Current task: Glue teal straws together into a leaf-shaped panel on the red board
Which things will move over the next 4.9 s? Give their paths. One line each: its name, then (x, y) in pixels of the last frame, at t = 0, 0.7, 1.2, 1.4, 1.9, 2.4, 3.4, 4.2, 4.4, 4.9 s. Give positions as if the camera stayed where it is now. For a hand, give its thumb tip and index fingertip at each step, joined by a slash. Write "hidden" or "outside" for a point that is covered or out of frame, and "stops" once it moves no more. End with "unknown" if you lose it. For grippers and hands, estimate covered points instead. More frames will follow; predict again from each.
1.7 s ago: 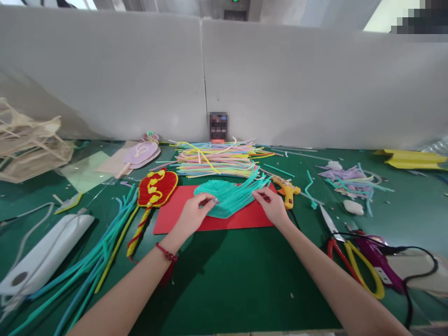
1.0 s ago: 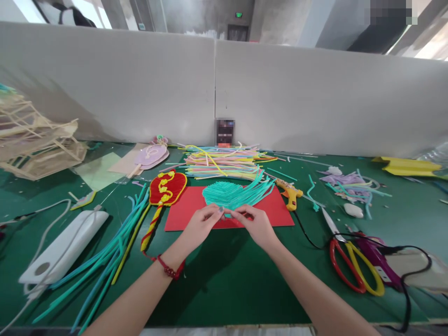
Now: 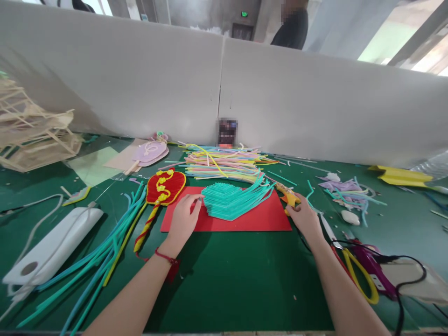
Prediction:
left hand: (200, 200)/(204, 198) (198, 201)/(200, 202) (209, 212)/(209, 211) (209, 212)/(209, 212) (206, 214)/(207, 214) (207, 216)/(210, 216) (206, 217)/(209, 216) (208, 214)/(208, 213) (208, 214)/(208, 213) (215, 216)/(216, 215)
right hand: (288, 205)/(293, 194) (271, 199)/(271, 201) (224, 226)/(215, 218) (225, 225)/(215, 219) (226, 224)/(216, 220) (226, 224)/(216, 220) (226, 224)/(217, 220) (226, 225)/(216, 220) (225, 225)/(215, 220) (230, 217)/(228, 218)

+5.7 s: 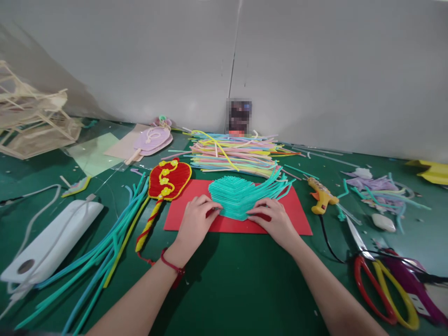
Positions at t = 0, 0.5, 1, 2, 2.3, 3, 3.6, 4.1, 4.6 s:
left hand: (218, 208)/(222, 209) (247, 234)/(249, 218) (246, 232)/(250, 219) (247, 207)/(246, 210) (247, 209)/(247, 210) (245, 208)/(247, 211) (249, 206)/(247, 209) (253, 206)/(246, 208) (252, 201)/(245, 207)
right hand: (250, 213)/(248, 214) (260, 207)/(260, 208) (259, 207)/(260, 209) (258, 239)/(250, 225) (256, 239)/(248, 225) (253, 238)/(246, 224) (269, 227)/(261, 212) (266, 224)/(266, 203) (279, 216)/(279, 216)

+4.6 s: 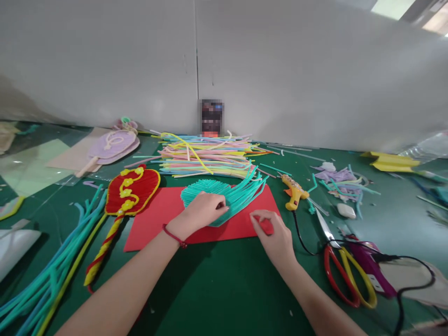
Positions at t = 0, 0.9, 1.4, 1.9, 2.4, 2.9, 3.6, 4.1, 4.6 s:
teal leaf-shaped panel: (217, 196) (216, 196) (226, 187) (226, 189) (215, 201) stops
left hand: (227, 207)/(220, 214) (196, 187)/(195, 187) (217, 179)/(212, 168) (212, 180)/(211, 171) (198, 184)/(199, 178) (209, 248)/(214, 246) (189, 240)/(193, 251) (176, 223)/(179, 238) unknown
right hand: (253, 219)/(253, 219) (249, 224)/(246, 218) (259, 218)/(255, 213) (255, 217)/(255, 200) (277, 212)/(266, 199) (227, 253)/(207, 246) (214, 240)/(193, 240) (202, 229)/(182, 227) (111, 241)/(108, 239)

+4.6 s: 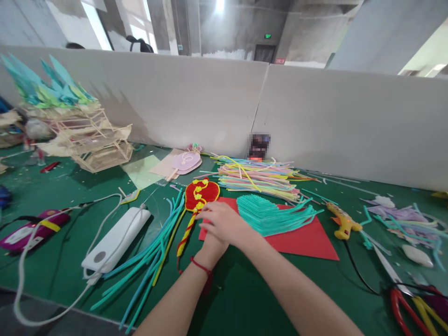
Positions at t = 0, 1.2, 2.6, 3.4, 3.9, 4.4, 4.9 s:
single teal fuzzy straw: hidden (211, 205) (304, 253) (317, 228) (291, 230) (287, 256) (298, 262)
right hand: (200, 223)/(197, 222) (222, 182)/(219, 177) (280, 247)/(273, 246) (318, 230)/(311, 220) (309, 244)/(302, 242) (291, 259)/(287, 259) unknown

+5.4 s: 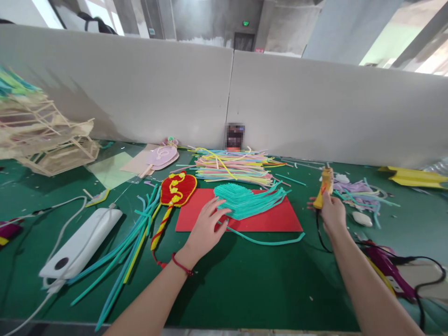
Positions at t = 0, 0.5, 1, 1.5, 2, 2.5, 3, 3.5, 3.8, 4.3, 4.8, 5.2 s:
teal leaf-shaped panel: (239, 201) (239, 201) (239, 201) (239, 201) (239, 201) (239, 201) (247, 196) (251, 192) (255, 193) (256, 195) (252, 183) (251, 184)
yellow hot glue gun: (313, 184) (315, 178) (296, 185) (285, 188) (291, 187) (283, 191) (276, 190) (280, 188) (289, 186) (287, 187) (304, 185) (289, 187)
left hand: (225, 220)/(232, 213) (215, 209)/(220, 205) (231, 197)/(235, 195) (266, 187)/(268, 182) (231, 165)/(231, 159) (224, 172)/(228, 165) (228, 186)/(225, 180) (235, 181)/(232, 189) (244, 187)/(242, 202) (247, 192)/(250, 203) (247, 184)/(243, 190) (248, 183)/(245, 190)

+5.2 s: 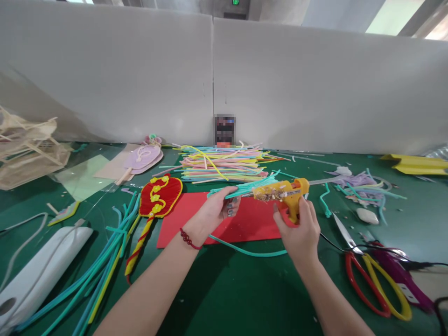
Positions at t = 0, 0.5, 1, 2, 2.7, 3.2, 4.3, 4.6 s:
yellow hot glue gun: (287, 192) (282, 193) (286, 191) (289, 190) (294, 190) (296, 188) (299, 189) (304, 188)
right hand: (278, 208)/(287, 195) (277, 208)/(284, 196) (280, 208)/(288, 195) (282, 207)/(292, 195) (285, 206)/(296, 193) (287, 205)/(298, 192) (289, 204)/(301, 193) (292, 202)/(304, 192)

